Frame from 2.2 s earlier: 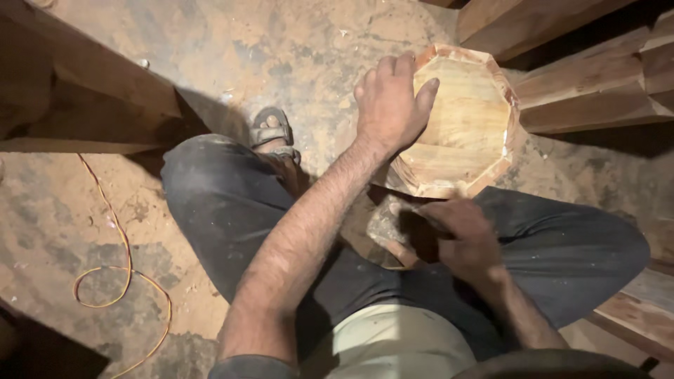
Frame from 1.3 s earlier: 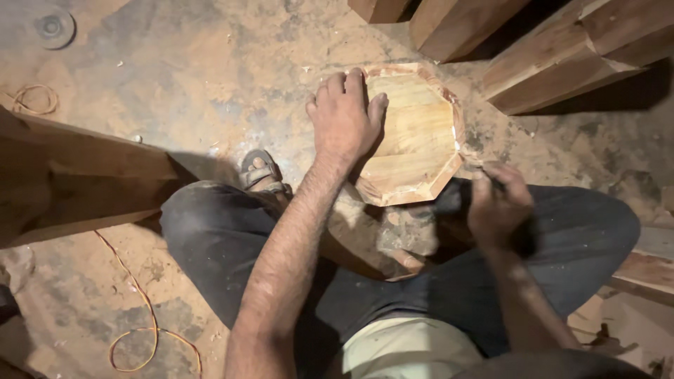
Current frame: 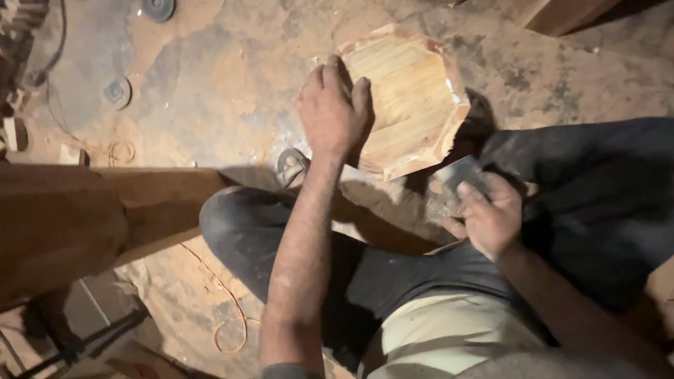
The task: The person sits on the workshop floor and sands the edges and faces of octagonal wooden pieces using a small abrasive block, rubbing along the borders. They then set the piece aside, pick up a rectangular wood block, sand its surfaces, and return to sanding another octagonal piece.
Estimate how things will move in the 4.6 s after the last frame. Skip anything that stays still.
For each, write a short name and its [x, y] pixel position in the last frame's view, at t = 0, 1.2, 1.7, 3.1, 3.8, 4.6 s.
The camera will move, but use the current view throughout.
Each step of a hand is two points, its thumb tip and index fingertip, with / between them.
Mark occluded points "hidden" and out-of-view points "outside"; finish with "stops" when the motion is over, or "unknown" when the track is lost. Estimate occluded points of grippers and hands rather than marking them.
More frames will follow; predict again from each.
octagonal wooden column piece: [395, 103] [411, 102] [412, 101] [390, 120] [400, 117] [406, 123]
small dark flat scraper: [459, 181] [507, 112] [486, 139] [469, 154] [417, 91] hidden
left hand: [363, 84]/[331, 55] [386, 81]/[355, 55] [386, 80]/[352, 53] [321, 130]/[310, 116] [312, 109]/[317, 98] [327, 113]/[339, 97]
right hand: [462, 185]/[456, 179] [500, 121]/[496, 108] [473, 151]/[476, 141] [473, 148]/[469, 141] [402, 98]/[394, 89] [349, 92]/[331, 90]

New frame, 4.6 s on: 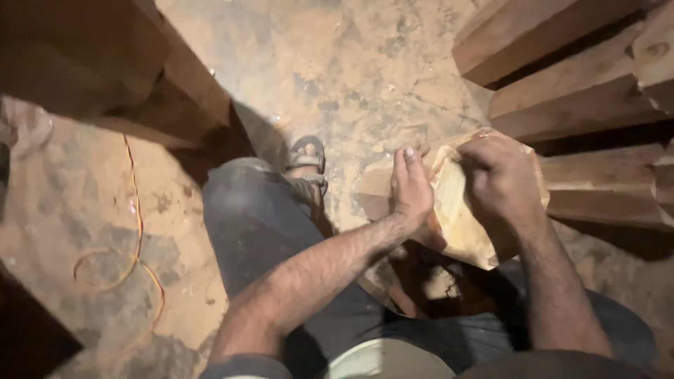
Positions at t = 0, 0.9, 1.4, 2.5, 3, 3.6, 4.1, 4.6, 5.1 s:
octagonal wooden column piece: [461, 205] [475, 200] stops
small dark flat scraper: hidden [563, 260] [519, 265] [501, 277] [494, 278] [545, 268] [507, 275] [533, 256] [492, 284]
left hand: [410, 151]/[419, 144] [440, 140]/[431, 135] [458, 150]/[439, 138] [458, 151]/[439, 136] [464, 156]/[446, 139] stops
right hand: [470, 161]/[459, 148] [552, 259]/[554, 249] [522, 269]/[520, 255] [512, 289]/[501, 266] [499, 290]/[489, 270] [538, 267]/[543, 256] [497, 275]/[498, 265] [527, 252]/[525, 242] [490, 278]/[489, 267]

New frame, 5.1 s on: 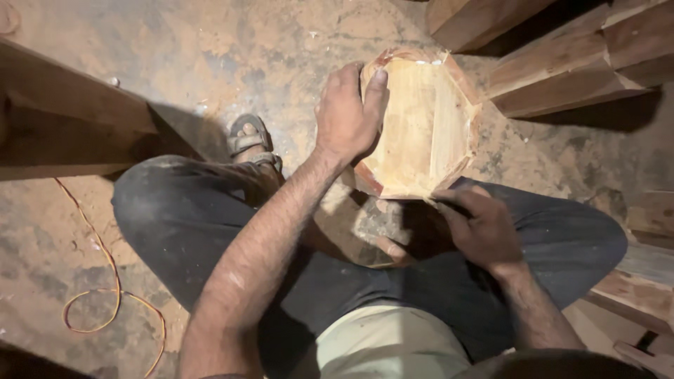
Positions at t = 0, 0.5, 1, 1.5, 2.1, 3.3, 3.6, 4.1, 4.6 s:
octagonal wooden column piece: [413, 124] [416, 124] [414, 122] [413, 126] [397, 132] [340, 75] [350, 98] [380, 100] [392, 114]
small dark flat scraper: [451, 205] [462, 193] [459, 203] [480, 190] [471, 196] [448, 212] [454, 200] [453, 193] [379, 167]
left hand: [381, 76]/[361, 62] [368, 71]/[364, 69] [368, 76]/[358, 64] [372, 176]/[359, 86] [347, 192]/[366, 120] [238, 42]/[227, 37] [257, 96]/[247, 93] [310, 138]/[295, 130] [331, 165]/[297, 151]
right hand: [448, 200]/[445, 189] [459, 187]/[458, 177] [449, 204]/[449, 193] [476, 188]/[477, 179] [465, 195]/[463, 185] [444, 210]/[438, 204] [451, 218]/[452, 207] [443, 195]/[449, 192] [373, 169]/[375, 163]

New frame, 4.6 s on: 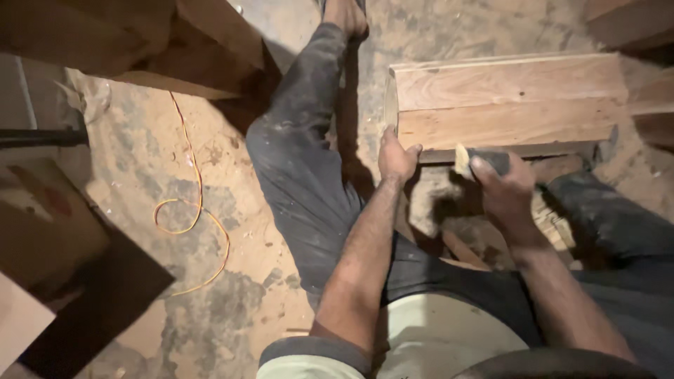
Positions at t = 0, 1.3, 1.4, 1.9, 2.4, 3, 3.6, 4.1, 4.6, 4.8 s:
octagonal wooden column piece: [508, 107] [505, 79] [504, 81] [504, 79] [503, 79] [506, 84] [502, 86] [504, 84] [506, 93] [502, 105]
small dark flat scraper: [484, 162] [422, 94] [421, 95] [418, 94] [419, 95] [441, 80] [474, 82] [425, 57] [510, 117] [486, 138]
left hand: [420, 145]/[389, 121] [426, 119]/[408, 93] [424, 119]/[409, 95] [423, 112]/[407, 92] [423, 112]/[409, 93] [425, 124]/[399, 94] [424, 123]/[394, 94] [422, 120]/[391, 93] [422, 130]/[388, 92] [417, 149]/[386, 110]
right hand: [477, 163]/[480, 156] [426, 100]/[416, 73] [429, 102]/[417, 75] [420, 97]/[409, 72] [419, 99]/[412, 76] [442, 74]/[435, 56] [474, 73]/[471, 72] [423, 63]/[423, 65] [499, 105]/[500, 99] [480, 129]/[483, 119]

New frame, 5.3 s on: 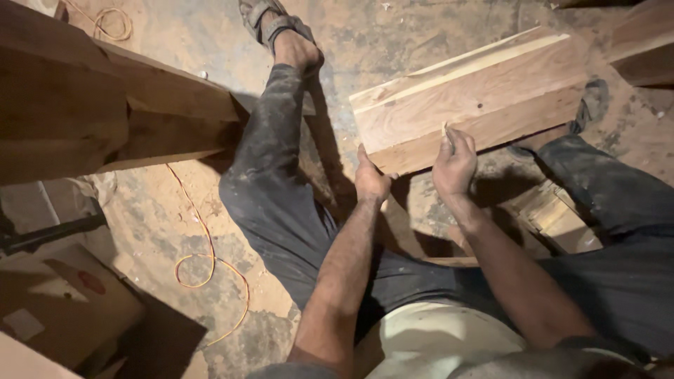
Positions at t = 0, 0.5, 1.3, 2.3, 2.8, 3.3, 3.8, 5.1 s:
octagonal wooden column piece: [469, 103] [469, 102] [470, 100] [472, 99] [472, 100] [471, 100] [456, 105] [446, 106]
small dark flat scraper: [449, 139] [438, 146] [421, 156] [422, 155] [431, 131] [448, 137] [454, 143] [545, 95]
left hand: [396, 174]/[359, 141] [397, 174]/[361, 141] [401, 171]/[361, 139] [401, 171]/[364, 140] [402, 172]/[362, 140] [400, 171]/[362, 140] [390, 146]/[354, 128] [345, 101]/[341, 118]
right hand: [444, 131]/[447, 118] [423, 135]/[424, 117] [422, 156]/[416, 130] [425, 157]/[420, 127] [433, 137]/[429, 133] [446, 132]/[445, 121] [451, 148]/[452, 134] [541, 98]/[552, 77]

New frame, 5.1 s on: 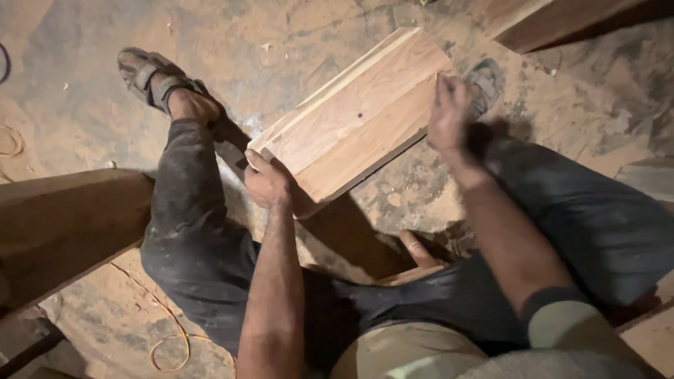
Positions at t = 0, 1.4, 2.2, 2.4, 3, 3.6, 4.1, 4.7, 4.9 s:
octagonal wooden column piece: [354, 122] [356, 122] [357, 121] [356, 120] [357, 119] [356, 117] [355, 116] [359, 104] [359, 105]
small dark flat scraper: [438, 88] [461, 93] [454, 88] [451, 90] [448, 84] [458, 103] [456, 106] [384, 136] hidden
left hand: [250, 150]/[258, 163] [259, 154]/[259, 166] [257, 149]/[259, 160] [258, 152]/[258, 167] [259, 147]/[259, 157] [253, 143]/[258, 154] [254, 138]/[260, 149] [242, 130]/[257, 141] [243, 124]/[253, 135]
right hand: [436, 92]/[438, 70] [461, 96]/[456, 83] [459, 91]/[453, 78] [456, 103]/[448, 88] [445, 83]/[443, 72] [462, 105]/[455, 98] [456, 102]/[451, 93] [395, 150]/[380, 134] [405, 142]/[387, 127]

